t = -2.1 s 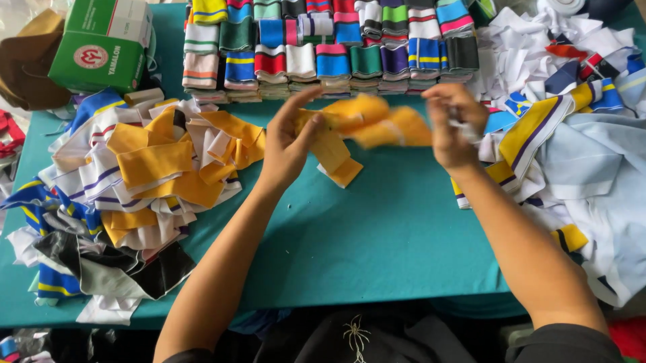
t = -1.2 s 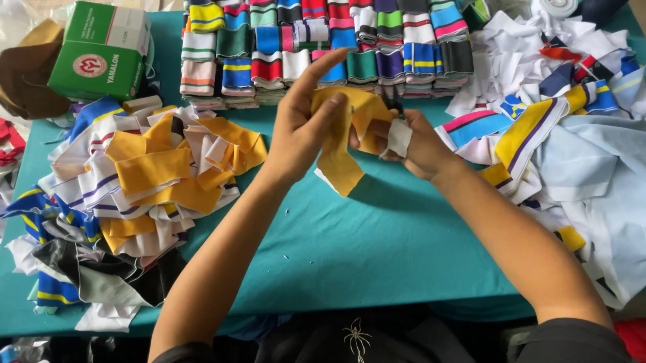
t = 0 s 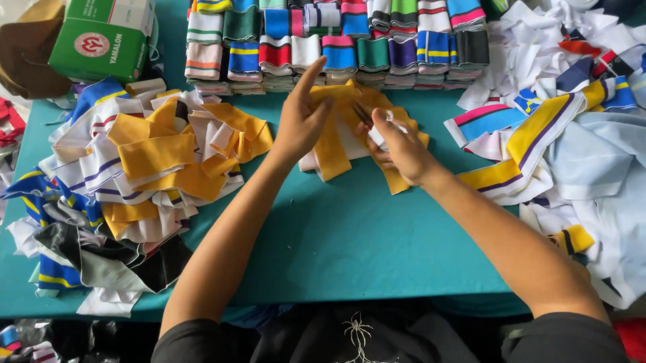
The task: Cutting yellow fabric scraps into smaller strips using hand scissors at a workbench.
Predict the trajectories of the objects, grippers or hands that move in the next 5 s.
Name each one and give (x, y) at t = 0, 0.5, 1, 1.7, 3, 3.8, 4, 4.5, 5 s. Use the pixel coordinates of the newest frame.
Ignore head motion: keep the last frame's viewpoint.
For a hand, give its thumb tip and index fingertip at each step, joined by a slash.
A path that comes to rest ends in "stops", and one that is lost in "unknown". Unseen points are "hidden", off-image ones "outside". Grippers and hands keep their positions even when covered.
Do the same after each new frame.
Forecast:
yellow and white fabric scrap: (348, 116) (351, 110) (353, 107) (356, 110) (355, 112) (349, 135) (346, 124) (341, 107) (355, 110)
thread snips with white-wrapped handle: (371, 128) (367, 132) (374, 128) (377, 120) (382, 125) (385, 119) (394, 117) (396, 116) (373, 127)
left hand: (328, 98)/(326, 57) (343, 105)/(328, 46) (355, 113)/(338, 47) (364, 117)/(342, 48) (367, 119)/(344, 46) (327, 94)/(332, 71) (301, 83)/(317, 60) (330, 98)/(326, 47) (361, 116)/(344, 66)
right hand: (376, 112)/(358, 136) (372, 117)/(361, 150) (378, 122)/(368, 142) (382, 116)/(374, 139) (386, 118)/(387, 146) (382, 138)/(400, 129) (398, 130)/(408, 128) (402, 100)/(382, 119) (378, 114)/(372, 147)

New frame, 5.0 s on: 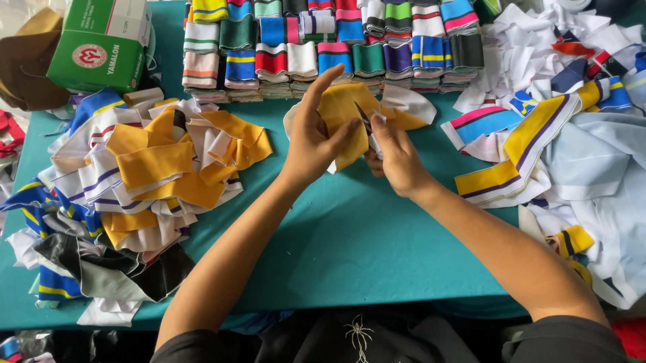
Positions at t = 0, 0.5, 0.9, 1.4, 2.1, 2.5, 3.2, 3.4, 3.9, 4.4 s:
yellow and white fabric scrap: (351, 113) (349, 115) (353, 117) (351, 120) (343, 126) (351, 130) (346, 127) (344, 112) stops
thread snips with white-wrapped handle: (369, 129) (369, 128) (374, 126) (376, 128) (388, 119) (428, 103) (410, 109) (365, 138) stops
left hand: (357, 119)/(339, 69) (360, 123)/(340, 70) (367, 130)/(350, 74) (368, 136)/(352, 71) (318, 105)/(321, 85) (337, 124)/(342, 100) (325, 124)/(324, 86) (327, 113)/(312, 72) (350, 131)/(334, 78) (349, 128)/(330, 74)
right hand: (375, 117)/(370, 149) (375, 117)/(377, 144) (378, 116)/(370, 140) (380, 114)/(374, 143) (388, 124)/(389, 111) (402, 99)/(411, 85) (390, 110)/(393, 108) (368, 116)/(363, 147) (369, 117)/(362, 156) (368, 119)/(360, 149)

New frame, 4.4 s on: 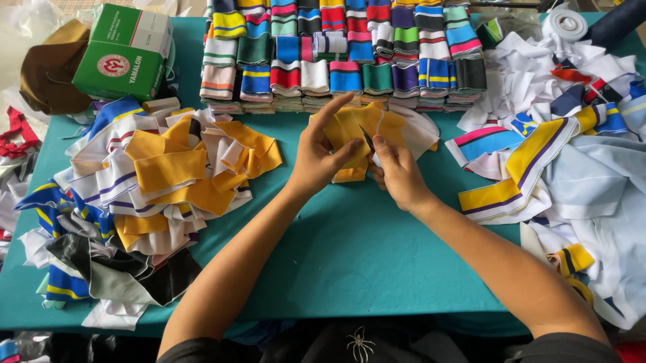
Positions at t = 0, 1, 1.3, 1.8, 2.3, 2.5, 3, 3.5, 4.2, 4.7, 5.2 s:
yellow and white fabric scrap: (358, 129) (361, 131) (363, 132) (365, 133) (356, 143) (350, 139) (355, 137) (369, 141) (357, 123) stops
thread snips with white-wrapped handle: (372, 148) (376, 147) (379, 146) (381, 144) (399, 133) (401, 136) (382, 146) (421, 121) (372, 152) stops
left hand: (360, 142)/(345, 92) (373, 152)/(354, 88) (374, 159)/(355, 89) (377, 163)/(362, 90) (328, 116)/(329, 90) (318, 125)/(313, 89) (337, 131)/(344, 100) (353, 140)/(360, 119) (352, 134)/(335, 85) (360, 139)/(348, 90) (363, 139)/(348, 90)
right hand: (378, 134)/(368, 163) (384, 132)/(377, 166) (383, 129)/(385, 165) (387, 128)/(389, 162) (383, 138)/(395, 119) (404, 142)/(400, 131) (377, 152)/(380, 132) (407, 117)/(414, 108) (373, 128)/(374, 173) (378, 135)/(369, 167) (380, 139)/(368, 161)

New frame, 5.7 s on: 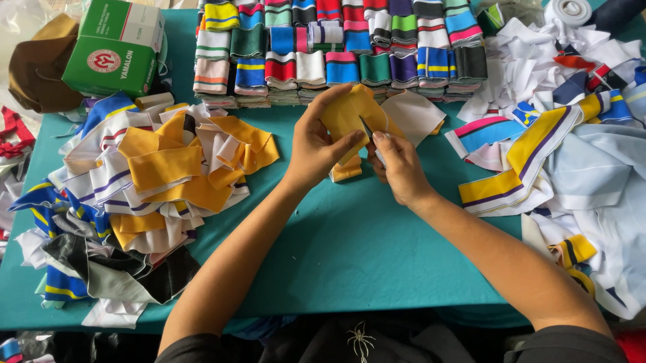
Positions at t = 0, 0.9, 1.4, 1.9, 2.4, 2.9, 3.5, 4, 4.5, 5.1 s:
yellow and white fabric scrap: (355, 116) (362, 124) (363, 124) (352, 123) (364, 113) (377, 151) (392, 127) (366, 150) stops
thread snips with white-wrapped handle: (372, 142) (379, 142) (381, 143) (392, 137) (442, 108) (407, 130) (445, 97) (399, 125) (392, 129) (391, 135)
left hand: (360, 132)/(343, 81) (373, 147)/(363, 90) (374, 153)/(367, 92) (347, 122)/(340, 89) (307, 100)/(312, 83) (357, 159)/(380, 123) (340, 157)/(349, 148) (354, 123)/(360, 146) (371, 124)/(368, 123) (360, 116)/(362, 129)
right hand: (379, 132)/(368, 153) (383, 127)/(378, 155) (382, 128)/(376, 152) (372, 145)/(385, 139) (428, 118)/(426, 108) (382, 152)/(376, 109) (417, 95)/(422, 95) (377, 123)/(376, 120) (366, 138)/(370, 118) (366, 136)/(377, 124)

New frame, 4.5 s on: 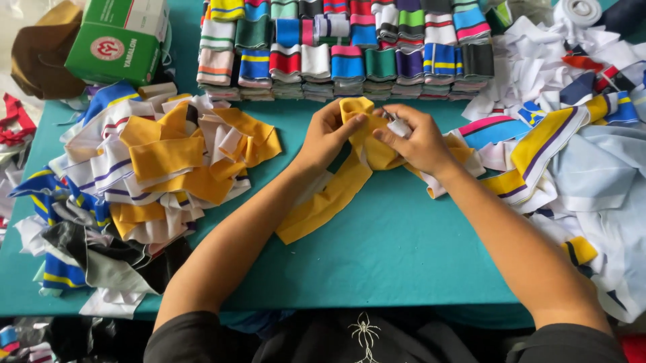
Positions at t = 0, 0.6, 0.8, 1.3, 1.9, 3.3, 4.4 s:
thread snips with white-wrapped handle: (396, 124) (395, 130) (401, 116) (409, 109) (409, 116) (385, 138) (384, 132)
left hand: (375, 117)/(372, 116) (364, 109)/(366, 123) (344, 98)/(360, 116) (375, 125)/(379, 116) (367, 121)/(326, 61) (368, 110)/(351, 62) (372, 116)/(348, 57)
right hand: (369, 132)/(374, 112) (370, 131)/(381, 118) (384, 114)/(377, 108) (381, 115)/(393, 125) (392, 114)/(393, 109) (388, 118)/(379, 143) (386, 122)/(379, 145)

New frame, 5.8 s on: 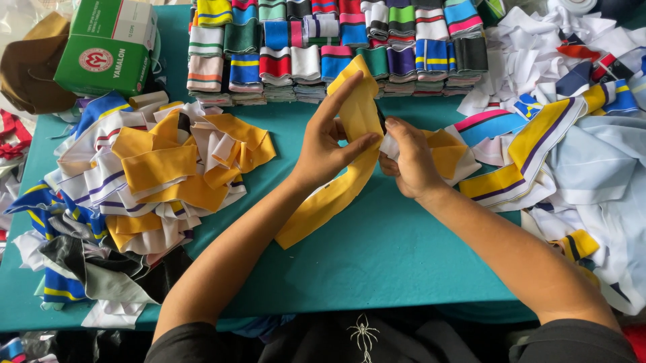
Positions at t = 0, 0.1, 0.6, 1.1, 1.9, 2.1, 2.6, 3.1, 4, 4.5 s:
yellow and white fabric scrap: (363, 131) (363, 131) (366, 135) (370, 137) (371, 136) (371, 138) (376, 143) stops
thread snips with white-wrapped handle: (387, 136) (388, 136) (390, 135) (392, 133) (395, 136) (396, 134) (399, 129) (402, 124) stops
left hand: (377, 135)/(355, 69) (378, 137)/(358, 71) (382, 142)/(363, 74) (385, 150)/(370, 77) (386, 149)/(369, 74) (385, 152)/(370, 78) (389, 158)/(379, 87) (391, 161)/(386, 91) (387, 163)/(389, 94) (386, 164)/(389, 93)
right hand: (387, 118)/(384, 145) (387, 117)/(387, 144) (389, 114)/(395, 142) (390, 113)/(394, 139) (392, 116)/(391, 148) (396, 115)/(392, 148) (399, 111)/(397, 141) (404, 109)/(402, 138) (405, 104)/(399, 136) (406, 105)/(391, 125)

